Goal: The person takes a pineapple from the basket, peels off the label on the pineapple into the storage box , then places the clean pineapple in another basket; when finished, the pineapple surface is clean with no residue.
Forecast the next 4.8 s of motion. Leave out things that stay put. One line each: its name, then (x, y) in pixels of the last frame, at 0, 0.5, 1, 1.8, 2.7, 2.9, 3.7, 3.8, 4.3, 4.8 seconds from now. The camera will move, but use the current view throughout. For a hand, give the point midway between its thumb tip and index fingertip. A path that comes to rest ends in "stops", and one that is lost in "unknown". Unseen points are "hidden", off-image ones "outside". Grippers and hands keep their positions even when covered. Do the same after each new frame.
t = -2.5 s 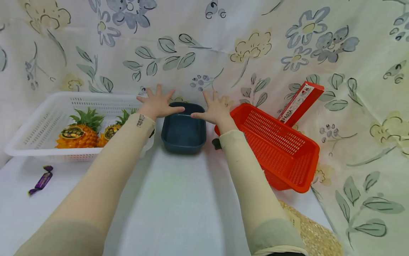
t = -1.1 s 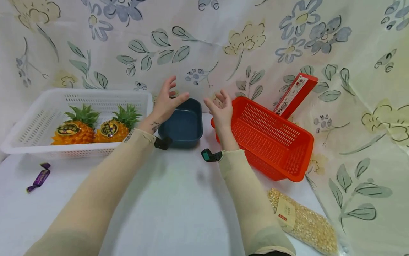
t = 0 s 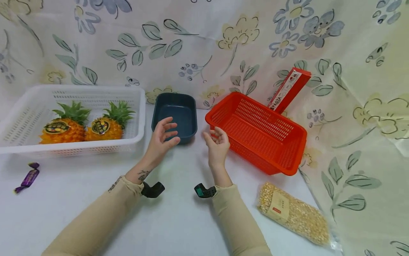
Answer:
left hand: (175, 128) (161, 142) (147, 140) (124, 118) (118, 93) (120, 95) (120, 123) (120, 124) (118, 126) (117, 127)
right hand: (209, 130) (212, 136) (222, 136) (227, 137) stops

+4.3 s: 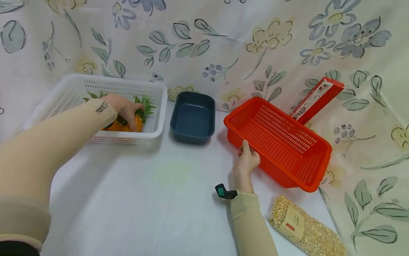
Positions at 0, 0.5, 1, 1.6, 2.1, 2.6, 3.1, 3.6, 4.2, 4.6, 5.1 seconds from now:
small pineapple: (131, 119) (131, 120) (130, 112) (140, 95) (173, 117) (187, 158) (185, 168) (185, 168) (183, 170) (185, 168) (182, 166)
left hand: (140, 120) (139, 121) (137, 113) (143, 98) (171, 125) (181, 166) (179, 175) (179, 175) (181, 175) (182, 170) (169, 167)
right hand: (246, 141) (246, 142) (246, 142) (247, 141) (247, 141) (247, 141) (247, 141) (240, 141) (205, 152) (203, 163) (203, 167)

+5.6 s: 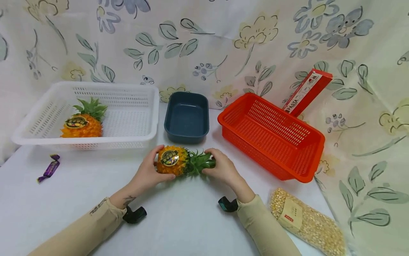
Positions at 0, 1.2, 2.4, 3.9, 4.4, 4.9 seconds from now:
small pineapple: (180, 161) (186, 154) (182, 156) (188, 155) stops
black and gold oval label: (169, 158) (177, 149) (176, 149) (185, 106) (186, 119) (186, 130)
left hand: (169, 161) (176, 152) stops
right hand: (203, 162) (208, 144) (181, 144) (190, 109) (193, 112) (197, 113)

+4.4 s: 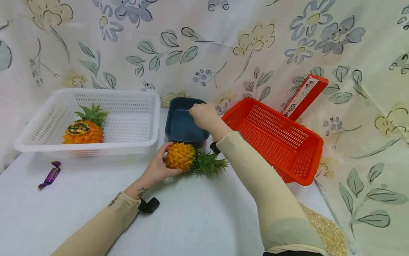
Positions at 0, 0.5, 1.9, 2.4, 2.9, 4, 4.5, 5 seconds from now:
small pineapple: (189, 159) (189, 160) (185, 159) (187, 159) (186, 159) (188, 165) (197, 173) (203, 175)
black and gold oval label: (187, 123) (187, 135) stops
left hand: (177, 158) (177, 158) (173, 158) (131, 160) (98, 147) (94, 145) stops
right hand: (193, 117) (197, 117) (179, 155) (175, 156) (172, 159) (176, 168) (194, 180) (201, 182)

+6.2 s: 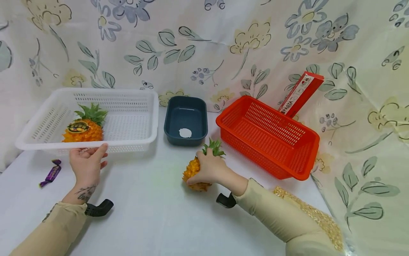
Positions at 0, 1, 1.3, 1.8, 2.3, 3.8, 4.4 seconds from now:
small pineapple: (201, 171) (213, 157) (235, 134) (278, 133) (282, 142) (280, 149) (280, 149)
right hand: (191, 169) (206, 158) (232, 134) (273, 133) (276, 140) (243, 119) (222, 135)

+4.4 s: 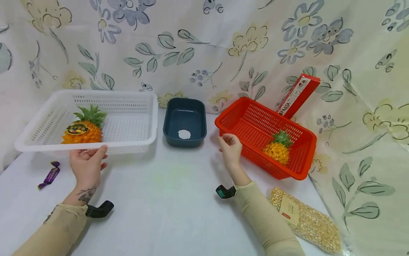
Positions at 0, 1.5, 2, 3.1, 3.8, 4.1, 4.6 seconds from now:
left hand: (93, 144) (115, 152) (137, 142) (106, 101) (92, 121) unknown
right hand: (221, 136) (232, 137) stops

